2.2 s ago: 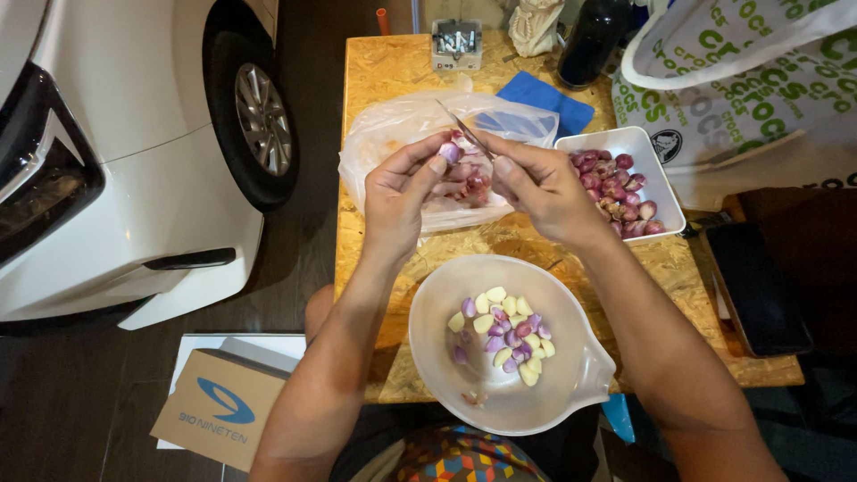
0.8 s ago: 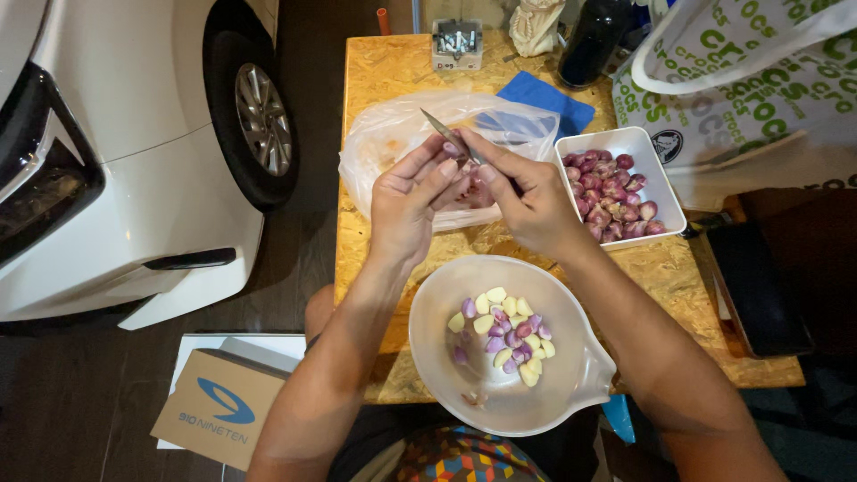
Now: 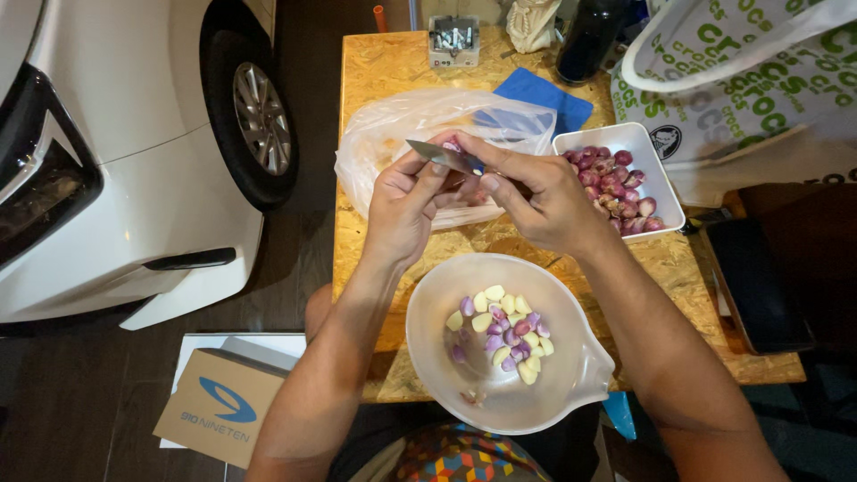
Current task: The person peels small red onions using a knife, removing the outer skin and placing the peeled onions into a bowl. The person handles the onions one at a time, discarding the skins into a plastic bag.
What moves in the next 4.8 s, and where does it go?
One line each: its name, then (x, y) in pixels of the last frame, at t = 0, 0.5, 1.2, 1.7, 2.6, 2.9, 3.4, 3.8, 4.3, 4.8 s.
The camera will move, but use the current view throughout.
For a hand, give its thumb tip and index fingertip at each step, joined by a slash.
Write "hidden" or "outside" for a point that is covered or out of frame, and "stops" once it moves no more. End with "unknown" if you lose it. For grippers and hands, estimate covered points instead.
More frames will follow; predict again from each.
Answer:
small paring knife: (458, 161) (459, 151) (465, 137) (457, 151) (478, 141) (491, 133) (481, 137) (455, 162) (449, 164) (479, 146)
small purple onion: (451, 146) (451, 153) (443, 151) (446, 155) (443, 156) (436, 152) (434, 150) (442, 151) (444, 153) (448, 158)
left hand: (439, 166)/(454, 136) (450, 168)/(458, 135) (439, 163)/(448, 130) (445, 166)/(454, 134) (437, 164)/(443, 133) (427, 161)/(438, 127) (425, 160)/(435, 138) (435, 166)/(440, 146) (433, 162)/(450, 148) (437, 169)/(451, 140)
right hand: (487, 182)/(463, 136) (484, 173)/(469, 141) (487, 168)/(468, 130) (481, 172)/(464, 139) (502, 156)/(471, 142) (513, 145)/(482, 128) (507, 156)/(484, 134) (477, 184)/(460, 144) (476, 183)/(456, 145) (501, 162)/(477, 141)

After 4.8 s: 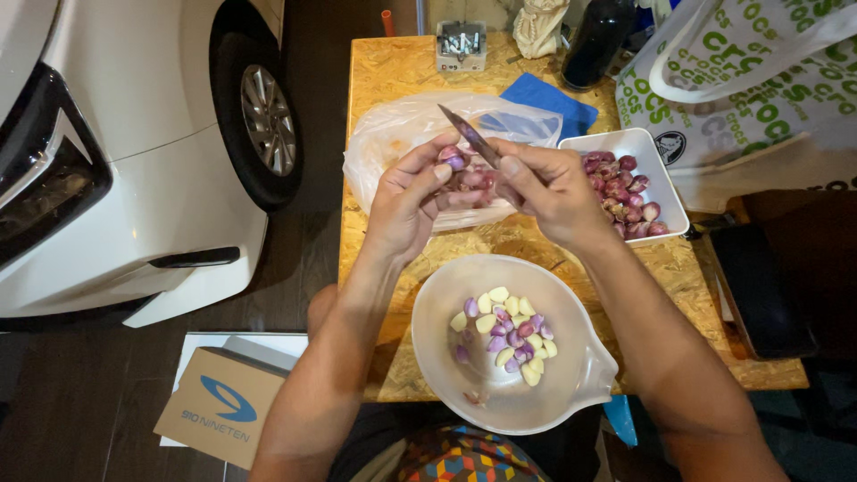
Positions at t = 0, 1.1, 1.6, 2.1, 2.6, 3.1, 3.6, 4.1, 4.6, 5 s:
small paring knife: (482, 146) (485, 152) (488, 145) (453, 170) (454, 167) (445, 161) (451, 149) (475, 150) (462, 167) (472, 151)
left hand: (440, 169)/(454, 140) (452, 175)/(452, 144) (428, 162)/(444, 133) (421, 161)/(458, 141) (429, 159)/(461, 138) (435, 160)/(463, 142) (434, 158)/(459, 157) (447, 168)/(459, 145) (451, 173)/(463, 169) (455, 181)/(466, 158)
right hand: (504, 163)/(480, 141) (495, 168)/(478, 140) (495, 167)/(478, 128) (477, 187)/(458, 147) (479, 185)/(461, 142) (486, 187)/(461, 147) (480, 173)/(464, 146) (491, 175)/(472, 139) (489, 185)/(464, 150) (494, 170)/(473, 143)

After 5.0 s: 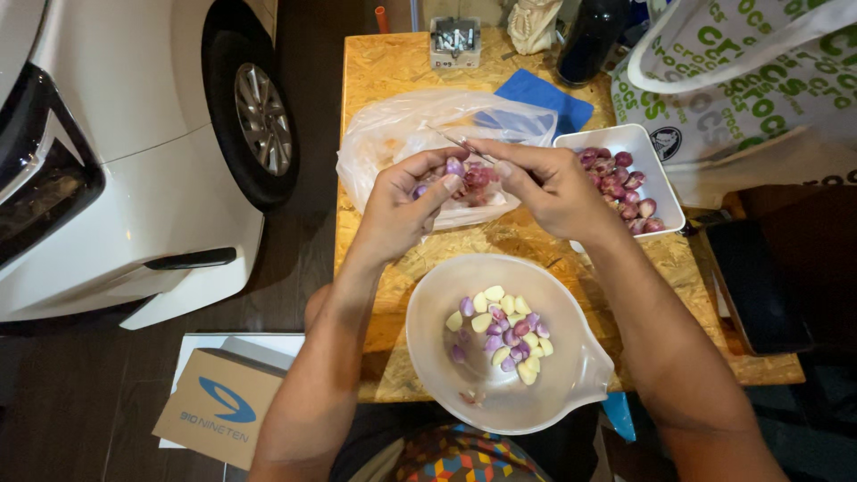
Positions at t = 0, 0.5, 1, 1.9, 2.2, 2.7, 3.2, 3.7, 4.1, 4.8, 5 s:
small paring knife: (471, 149) (462, 178) (463, 148) (482, 173) (465, 163) (485, 160) (499, 148) (484, 131) (502, 123) (507, 142) (507, 144)
small purple onion: (454, 167) (455, 167) (466, 174) (504, 277) hidden hidden hidden hidden hidden hidden hidden
small purple onion: (420, 191) (419, 190) (428, 195) (483, 279) hidden hidden hidden hidden hidden hidden hidden
scrap of onion skin: (469, 396) (469, 396) (469, 396) (469, 396) (469, 396) hidden hidden hidden (447, 158) hidden hidden
left hand: (454, 179)/(465, 156) (451, 180)/(463, 161) (461, 187)/(473, 167) (498, 297)/(517, 280) (508, 322)/(531, 290) (502, 444)/(490, 420) (486, 433)/(480, 423) (494, 414)/(509, 414) (454, 161)/(442, 155) (490, 327)/(490, 323) (474, 348)/(481, 316)
right hand: (494, 168)/(473, 141) (485, 193)/(462, 154) (492, 171)/(471, 138) (504, 143)/(506, 137) (496, 141)/(512, 136) (501, 174)/(473, 149) (510, 164)/(505, 154) (502, 152)/(502, 145) (491, 150)/(509, 158) (492, 156)/(505, 164) (492, 156)/(503, 166)

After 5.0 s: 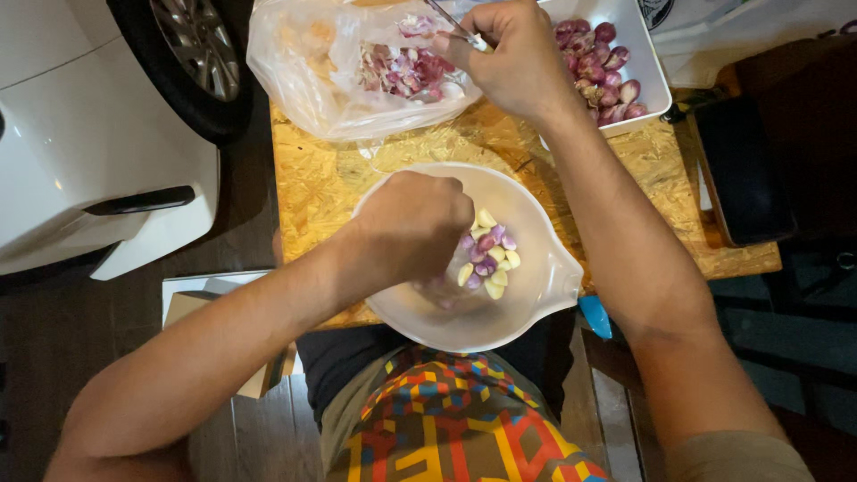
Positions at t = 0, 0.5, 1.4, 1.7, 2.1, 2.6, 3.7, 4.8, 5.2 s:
small paring knife: (455, 25) (451, 29) (461, 12) (437, 50) (431, 50) outside (399, 42) (445, 11) (401, 44)
small reddish onion: (485, 242) (485, 242) (485, 242) (485, 242) (462, 175) (420, 51) (405, 57) (390, 48) (391, 48)
left hand: (433, 273)/(439, 239) (464, 231)/(461, 222) (366, 41)/(385, 27) (436, 139)/(411, 107) (480, 253)/(485, 242) (419, 59)/(437, 26) (401, 53)/(414, 51) (381, 41)/(409, 33) (385, 52)/(399, 34)
right hand: (437, 43)/(453, 57) (436, 47)/(450, 57) (451, 40)/(468, 64) (451, 74)/(465, 57) (447, 77)/(460, 61) (469, 7)/outside (429, 60)/(411, 27) (454, 46)/(443, 48) (431, 72)/(411, 15)

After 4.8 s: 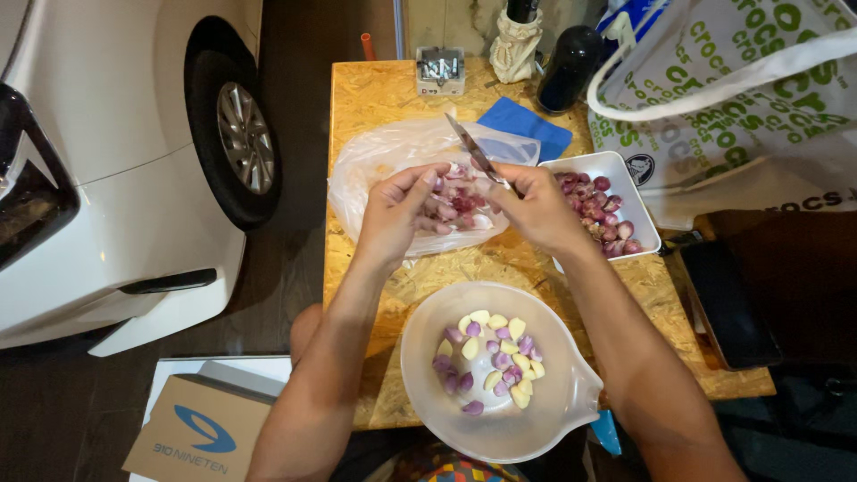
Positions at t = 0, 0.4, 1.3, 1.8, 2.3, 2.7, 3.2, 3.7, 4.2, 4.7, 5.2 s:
small paring knife: (479, 155) (447, 179) (453, 166) (445, 178) (455, 161) (467, 167) (483, 160) (470, 172) (449, 178) (446, 178) (463, 160)
small reddish onion: (437, 179) (437, 179) (451, 176) (449, 176) (455, 175) (452, 175) (451, 180) (439, 174) (443, 176) (441, 171) (453, 172)
left hand: (431, 175)/(450, 168) (432, 182)/(442, 168) (442, 181)/(458, 175) (441, 179)/(456, 179) (448, 182)/(460, 167) (449, 186)/(457, 171) (441, 186)/(459, 174) (426, 179)/(438, 163) (430, 181)/(446, 168) (435, 176)/(451, 170) (443, 180)/(449, 160)
right hand: (486, 180)/(475, 179) (470, 201)/(457, 160) (476, 186)/(459, 167) (469, 200)/(456, 165) (477, 187)/(465, 166) (489, 184)/(464, 175) (502, 176)/(478, 171) (489, 188)/(472, 162) (472, 197)/(458, 160) (473, 195)/(455, 161) (482, 181)/(461, 160)

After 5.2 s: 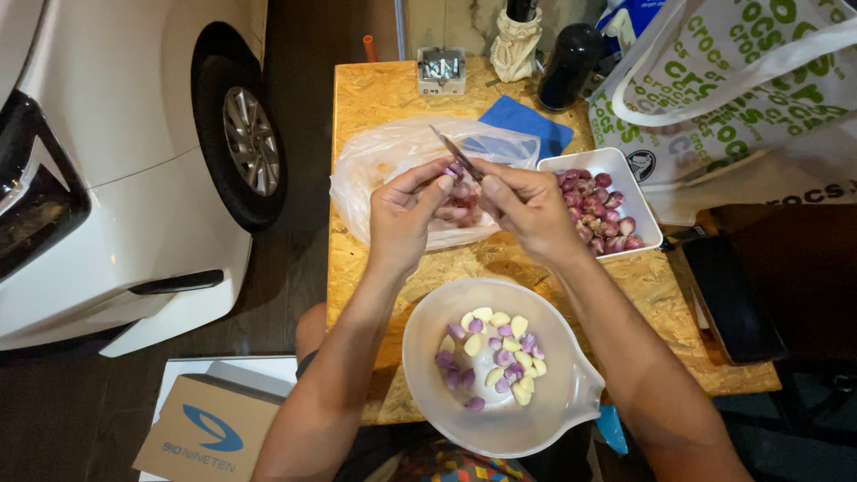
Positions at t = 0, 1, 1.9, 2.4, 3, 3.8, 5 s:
small paring knife: (463, 159) (466, 162) (477, 155) (484, 147) (474, 185) (492, 161) (505, 146)
small reddish onion: (454, 171) (454, 175) (449, 183) (460, 192) (447, 189) (456, 188) (459, 178)
left hand: (444, 179)/(450, 160) (444, 184)/(444, 171) (443, 184)/(440, 177) (455, 191)/(449, 183) (444, 183)/(434, 181) (454, 187)/(444, 188) (449, 181)/(456, 175)
right hand: (483, 180)/(461, 160) (488, 180)/(463, 168) (483, 183)/(470, 156) (470, 189)/(472, 167) (462, 191)/(472, 158) (470, 181)/(477, 159) (468, 186)/(468, 177)

